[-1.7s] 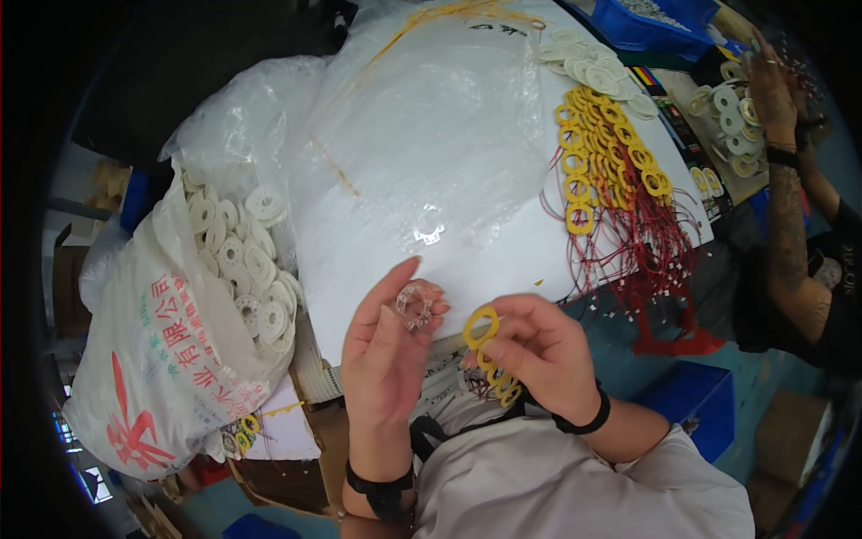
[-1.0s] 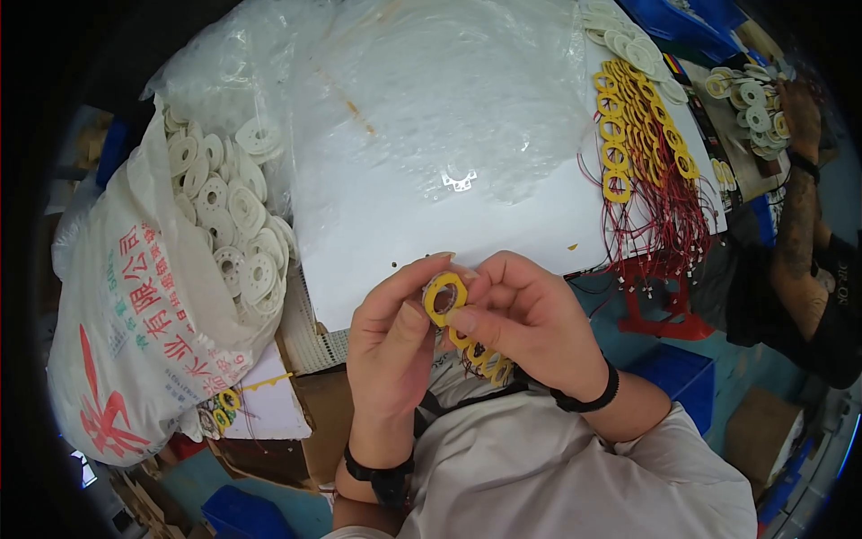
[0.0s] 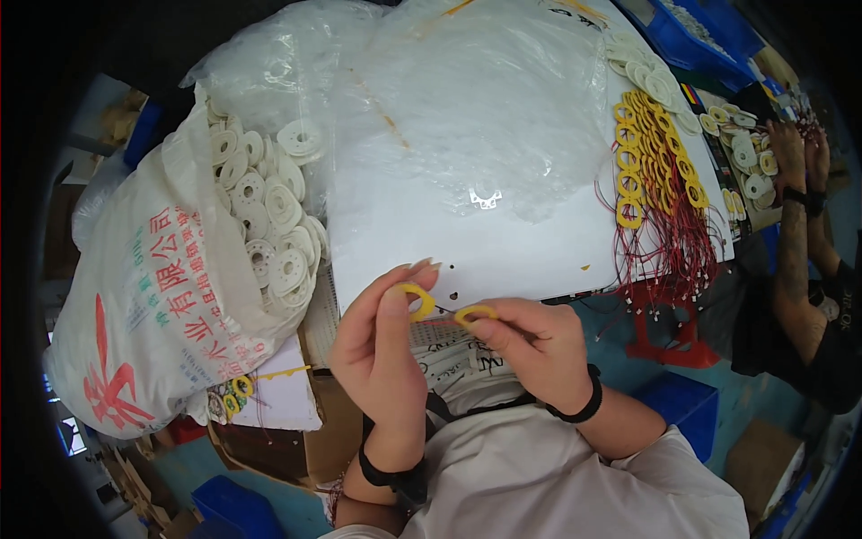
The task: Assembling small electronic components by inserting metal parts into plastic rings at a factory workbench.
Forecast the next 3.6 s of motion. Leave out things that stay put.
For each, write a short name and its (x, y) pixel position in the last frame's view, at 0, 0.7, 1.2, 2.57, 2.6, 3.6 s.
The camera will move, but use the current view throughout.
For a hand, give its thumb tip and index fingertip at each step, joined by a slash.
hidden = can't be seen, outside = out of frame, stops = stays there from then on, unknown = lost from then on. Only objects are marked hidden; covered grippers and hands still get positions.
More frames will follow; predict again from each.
strip of yellow rings with wires: (475, 317) (555, 313) (520, 327) (507, 310) (508, 310) (546, 322)
yellow ring with wires: (415, 302) (352, 343) (488, 322) (453, 330) (451, 331) (495, 325)
white plastic disc: hidden hidden hidden (259, 258) (268, 264) (486, 315)
left hand: (395, 295)/(409, 268) (328, 333)/(331, 296) (479, 341)/(475, 301) (278, 273)/(248, 225) (282, 278)/(251, 228) (465, 342)/(501, 267)
right hand: (476, 330)/(469, 314) (563, 292)/(534, 283) (494, 335)/(501, 321) (476, 338)/(478, 329) (475, 338)/(477, 328) (512, 331)/(512, 317)

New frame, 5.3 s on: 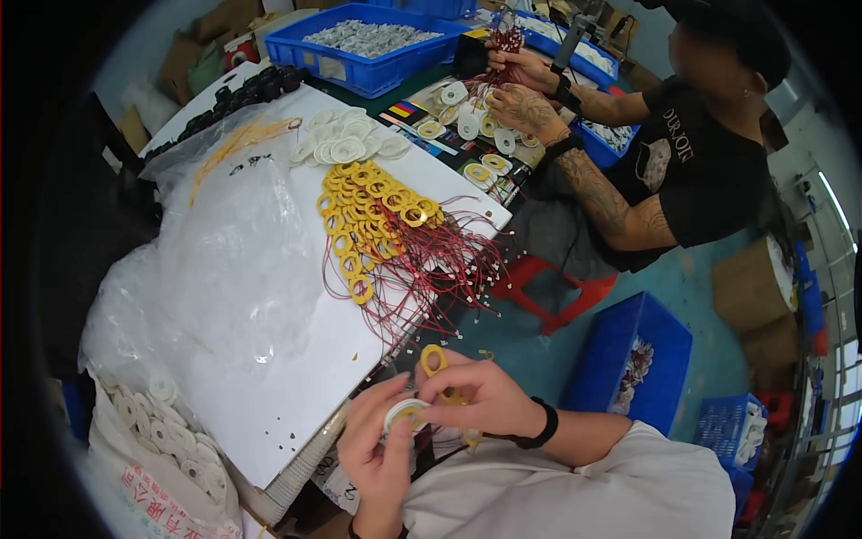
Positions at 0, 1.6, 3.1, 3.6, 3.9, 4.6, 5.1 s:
strip of yellow rings with wires: (450, 392) hidden (603, 327) (532, 212) (529, 200) stops
yellow ring with wires: (408, 419) (427, 408) (577, 293) (496, 165) (486, 167) stops
white plastic disc: (405, 416) (427, 412) (578, 295) (496, 165) (486, 168) stops
left hand: (407, 417)/(406, 398) (316, 366)/(292, 358) (288, 395)/(299, 422) (279, 403)/(291, 431) (285, 403)/(295, 428) stops
right hand: (428, 421)/(425, 409) (437, 398)/(419, 385) (577, 294)/(574, 291) (505, 175)/(507, 184) (492, 169)/(502, 177) (485, 173)/(502, 180) (484, 179)/(505, 181)

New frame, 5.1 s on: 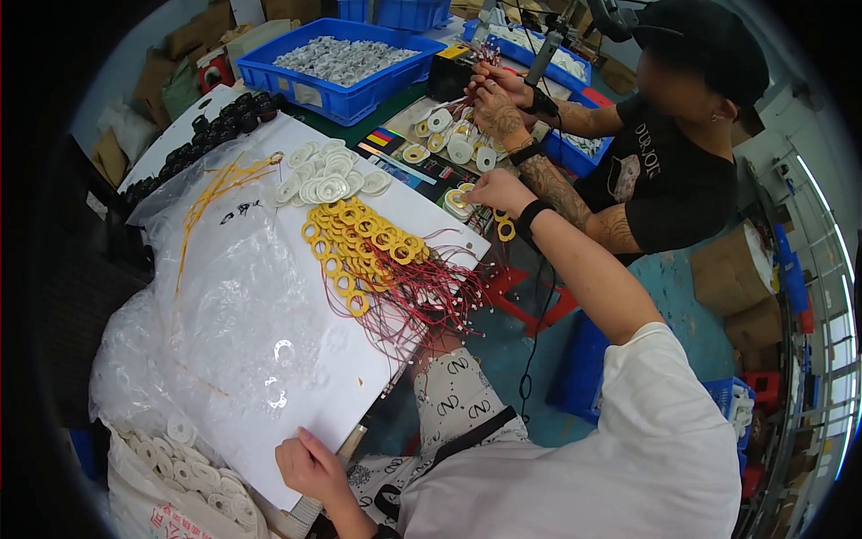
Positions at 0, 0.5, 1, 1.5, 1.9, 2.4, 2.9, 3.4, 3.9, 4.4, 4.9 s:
strip of yellow rings with wires: (504, 222) (518, 230) (552, 245) (487, 356) (420, 454) (396, 462) (403, 442) (378, 444) (371, 454) (369, 448) (358, 447)
clear plastic ring: hidden hidden hidden hidden hidden hidden (297, 388) (334, 428) (330, 428) (335, 423) hidden
yellow ring with wires: hidden hidden hidden hidden (411, 453) (376, 455) (394, 438) (349, 423) (338, 431) (337, 423) (333, 426)
left hand: (301, 433)/(311, 452) (301, 434)/(312, 455) (276, 452)/(288, 453) (475, 425)/(476, 414) (398, 458)/(395, 456) (327, 448)/(324, 445) (304, 378)/(298, 389) (325, 432)/(325, 426) (327, 447)/(325, 434) (332, 445)/(331, 431) (330, 440)/(328, 434)
right hand: (461, 202)/(481, 201) (483, 193)/(488, 199) (539, 247)/(525, 241) (460, 442)/(453, 449) (438, 479)/(427, 481) (389, 457)/(376, 448) (406, 441)/(396, 435) (365, 429)/(356, 422) (352, 432)/(352, 429) (348, 426)/(349, 423) (343, 429)/(347, 420)

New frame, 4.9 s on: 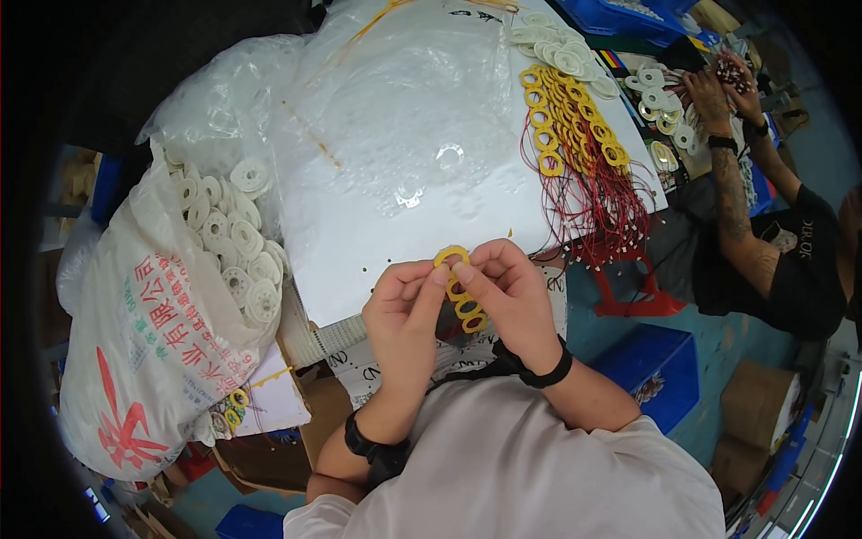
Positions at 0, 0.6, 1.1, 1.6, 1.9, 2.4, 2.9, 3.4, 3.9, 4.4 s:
strip of yellow rings with wires: (465, 299) (470, 323) (447, 331) (450, 309) (443, 307) (534, 281) (477, 279) (506, 270) (494, 284) (524, 276)
yellow ring with wires: (453, 261) (456, 279) (450, 291) (445, 304) (388, 310) (351, 319) (438, 329) (464, 294) (454, 305) (478, 288)
left hand: (440, 275)/(438, 267) (444, 287)/(438, 284) (419, 296)/(418, 295) (417, 297)/(426, 293) (375, 311)/(371, 299) (345, 313)/(347, 309) (433, 324)/(432, 312) (266, 229)/(241, 219) (243, 240)/(216, 232) (423, 273)/(410, 237)
right hand: (462, 271)/(468, 265) (461, 273)/(457, 278) (425, 300)/(429, 303) (459, 316)/(450, 307) (450, 316)/(446, 309) (536, 270)/(516, 242) (456, 323)/(458, 313) (480, 301)/(483, 288) (473, 311)/(471, 301) (500, 292)/(496, 280)

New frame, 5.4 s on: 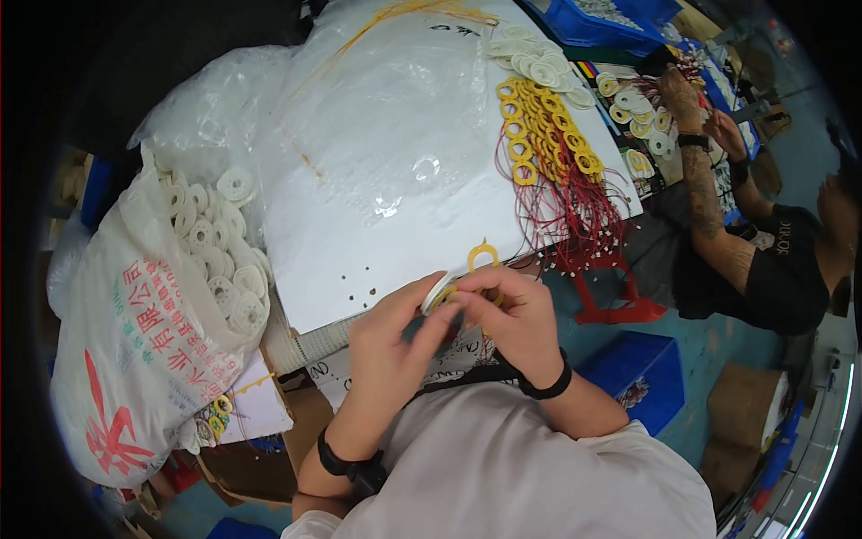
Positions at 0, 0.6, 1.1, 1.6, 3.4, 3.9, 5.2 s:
strip of yellow rings with wires: (485, 272) (551, 287) (682, 201) (667, 181) hidden (611, 326) (447, 329)
yellow ring with wires: (446, 295) (495, 319) (650, 206) (641, 183) hidden (612, 156) (612, 156)
white plastic disc: (438, 292) (483, 318) (639, 207) (631, 184) (612, 157) stops
clear plastic ring: hidden hidden hidden hidden hidden (313, 197) (413, 303)
left hand: (440, 311)/(443, 277) (467, 315)/(464, 288) (408, 260)/(400, 243) (414, 264)/(405, 247) (414, 268)/(406, 251) (318, 207)/(315, 196) (418, 324)/(416, 276)
right hand: (459, 299)/(458, 289) (515, 329)/(519, 313) (647, 211)/(653, 218) (647, 185)/(652, 192) (654, 186)/(654, 184) (619, 332)/(597, 302) (438, 298)/(431, 297)

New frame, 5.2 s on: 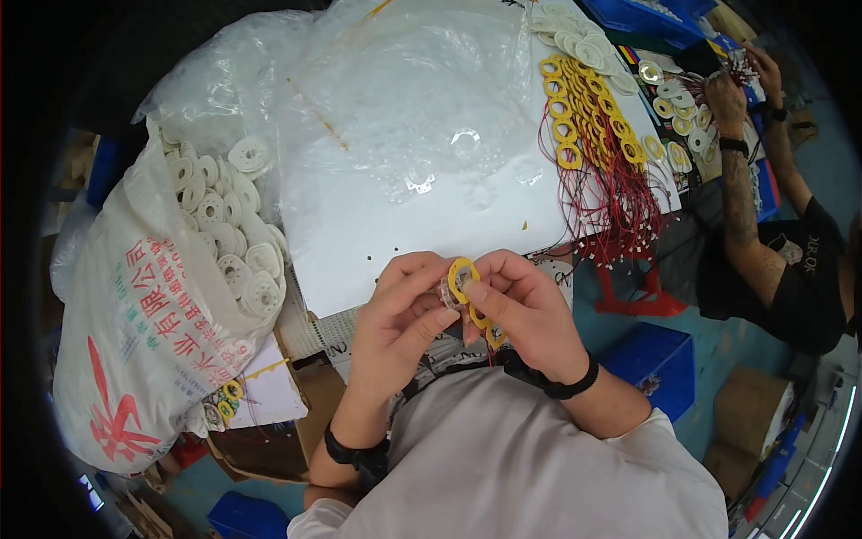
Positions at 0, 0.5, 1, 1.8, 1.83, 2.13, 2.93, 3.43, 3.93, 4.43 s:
strip of yellow rings with wires: (483, 321) (475, 325) (471, 305) (449, 306) (448, 305) (468, 302) (634, 325) (594, 337) (577, 333) (553, 340)
yellow ring with wires: (463, 280) (447, 295) (445, 292) (423, 289) (422, 290) (384, 275) (326, 211) (334, 205) stops
left hand: (452, 313)/(453, 260) (435, 314)/(435, 270) (433, 304)/(441, 264) (406, 281)/(418, 269) (409, 282)/(418, 269) (369, 266)/(375, 253) (317, 204)/(314, 193) (304, 198)/(301, 186) (321, 207)/(318, 196) (478, 222)/(473, 212)
right hand: (476, 287)/(468, 285) (463, 308)/(465, 285) (458, 299)/(467, 271) (459, 310)/(458, 305) (462, 310)/(461, 305) (482, 302)/(480, 295) (651, 319)/(636, 314) (606, 331)/(600, 325) (589, 324)/(585, 320) (562, 332)/(556, 330)

